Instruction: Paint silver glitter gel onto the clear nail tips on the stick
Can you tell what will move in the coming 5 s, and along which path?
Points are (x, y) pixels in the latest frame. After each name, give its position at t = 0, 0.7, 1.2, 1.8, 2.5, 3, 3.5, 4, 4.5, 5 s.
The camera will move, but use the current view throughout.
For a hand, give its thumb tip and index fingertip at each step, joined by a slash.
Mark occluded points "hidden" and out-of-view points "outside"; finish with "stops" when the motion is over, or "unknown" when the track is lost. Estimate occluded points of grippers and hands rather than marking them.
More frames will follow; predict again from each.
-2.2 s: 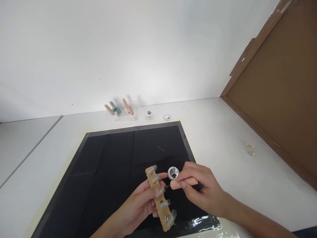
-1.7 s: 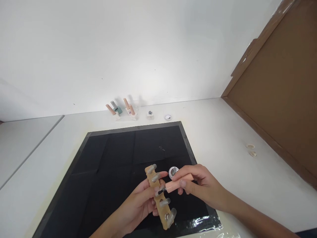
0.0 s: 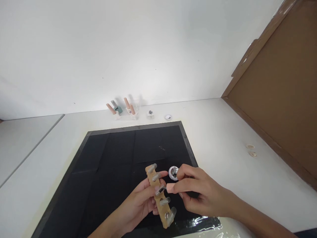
peach-handled gel brush: (177, 186) (177, 187) (181, 185) (180, 184) (176, 193) (176, 193) (180, 197) (180, 196) (180, 196) (183, 192)
right hand: (181, 189)/(168, 193) (182, 189)/(169, 195) (177, 184)/(176, 191) (175, 178)/(177, 189) (176, 196)/(169, 190) (178, 196)/(170, 197) (179, 198)/(170, 198) (182, 196)/(176, 206) (183, 195)/(176, 208) (184, 193)/(176, 201)

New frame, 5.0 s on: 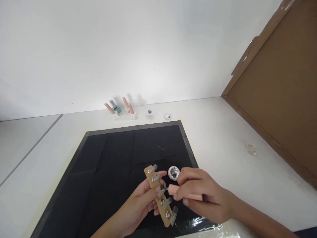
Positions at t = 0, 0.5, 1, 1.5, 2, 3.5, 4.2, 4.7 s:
peach-handled gel brush: (184, 193) (181, 187) (180, 187) (181, 182) (180, 180) (186, 181) (184, 180) (182, 177)
right hand: (185, 194)/(176, 203) (178, 192)/(171, 189) (177, 192)/(171, 190) (176, 185)/(173, 189) (177, 184)/(175, 182) (179, 181)/(180, 188) (179, 179)/(178, 187) (177, 176)/(177, 184)

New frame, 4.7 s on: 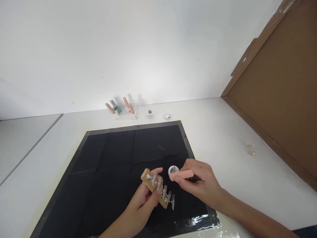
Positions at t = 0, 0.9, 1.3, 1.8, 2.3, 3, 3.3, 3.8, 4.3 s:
wooden stick with clear nail tips: (156, 188) (153, 190) (154, 191) (153, 190) (153, 189) (153, 194) (154, 195) (156, 195) (158, 195)
peach-handled gel brush: (181, 175) (180, 178) (175, 186) (178, 188) (180, 181) (176, 188) (181, 175) (180, 173) (177, 183)
left hand: (159, 185)/(162, 170) (160, 184)/(159, 164) (159, 189)/(160, 169) (157, 189)/(159, 170) (157, 191)/(159, 170) (157, 187)/(162, 170) (159, 186)/(163, 171) (160, 185)/(163, 170) (160, 183)/(165, 172)
right hand: (176, 174)/(176, 183) (176, 177)/(177, 186) (171, 185)/(172, 195) (173, 189)/(173, 197) (176, 183)/(175, 191) (173, 192)/(170, 197) (178, 173)/(177, 183) (177, 171)/(177, 182) (173, 184)/(171, 189)

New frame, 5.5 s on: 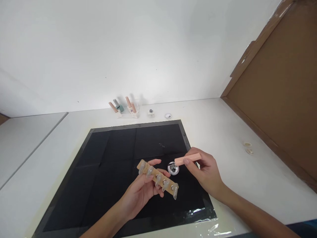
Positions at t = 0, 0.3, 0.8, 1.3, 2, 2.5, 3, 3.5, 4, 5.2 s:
wooden stick with clear nail tips: (158, 178) (156, 180) (153, 183) (152, 183) (152, 184) (153, 185) (153, 184) (153, 183) (153, 183) (153, 186)
peach-handled gel brush: (187, 159) (187, 159) (187, 162) (183, 181) (183, 175) (184, 168) (183, 168) (181, 166) (180, 166) (180, 173)
left hand: (154, 172)/(161, 163) (158, 187)/(160, 166) (165, 191)/(162, 184) (167, 187)/(161, 186) (167, 187)/(162, 187) (169, 189)/(164, 188) (168, 186)/(164, 188) (165, 182)/(162, 184) (164, 185)/(163, 185) (165, 187)/(162, 189)
right hand: (184, 158)/(183, 167) (184, 158)/(186, 168) (184, 161)/(185, 170) (178, 183)/(184, 189) (178, 174)/(179, 183) (179, 166)/(180, 178) (179, 166)/(179, 177) (177, 164)/(177, 173) (176, 164)/(176, 173) (175, 171)/(177, 183)

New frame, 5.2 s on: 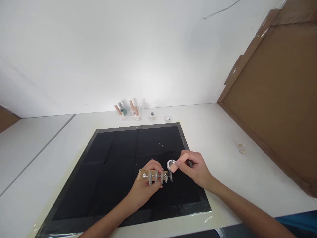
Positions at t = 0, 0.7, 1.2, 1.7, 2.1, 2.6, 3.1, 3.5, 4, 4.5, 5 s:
wooden stick with clear nail tips: (155, 176) (155, 171) (156, 173) (157, 175) (157, 175) (156, 174) (156, 174) (156, 174) (160, 173) (160, 173) (159, 171)
peach-handled gel brush: (178, 163) (178, 168) (180, 163) (179, 167) (181, 160) (182, 159) (183, 163) (184, 159) (184, 151) (184, 148) (187, 148)
left hand: (165, 177)/(163, 178) (166, 175)/(162, 172) (166, 179)/(162, 173) (166, 181)/(163, 173) (165, 181)/(163, 173) (164, 178)/(163, 172) (163, 178)/(162, 171) (163, 179)/(162, 171) (163, 173)/(165, 160) (163, 172)/(165, 159) (158, 171)/(164, 160)
right hand: (174, 161)/(176, 172) (176, 169)/(172, 175) (178, 162)/(175, 170) (177, 167)/(174, 172) (179, 157)/(179, 167) (180, 156)/(180, 166) (180, 158)/(183, 171) (181, 154)/(181, 167) (183, 148)/(180, 156) (184, 149)/(180, 147) (185, 148)/(183, 149)

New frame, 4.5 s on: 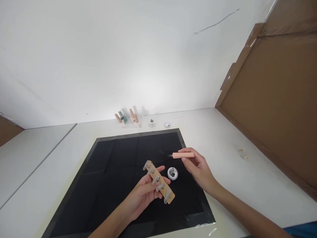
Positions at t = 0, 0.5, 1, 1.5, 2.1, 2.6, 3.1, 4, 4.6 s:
peach-handled gel brush: (182, 155) (185, 155) (181, 161) (179, 167) (180, 165) (180, 164) stops
left hand: (161, 181)/(164, 167) (157, 179)/(163, 168) (154, 176)/(162, 167) (154, 175)/(162, 167) (154, 176)/(162, 167) stops
right hand: (182, 156)/(178, 154) (183, 156)/(182, 156) (178, 164)/(178, 166) (181, 169)/(176, 170) (181, 168)/(177, 169) (180, 167)/(177, 168) (179, 167)/(176, 168) (177, 165)/(176, 167) (177, 164)/(176, 166)

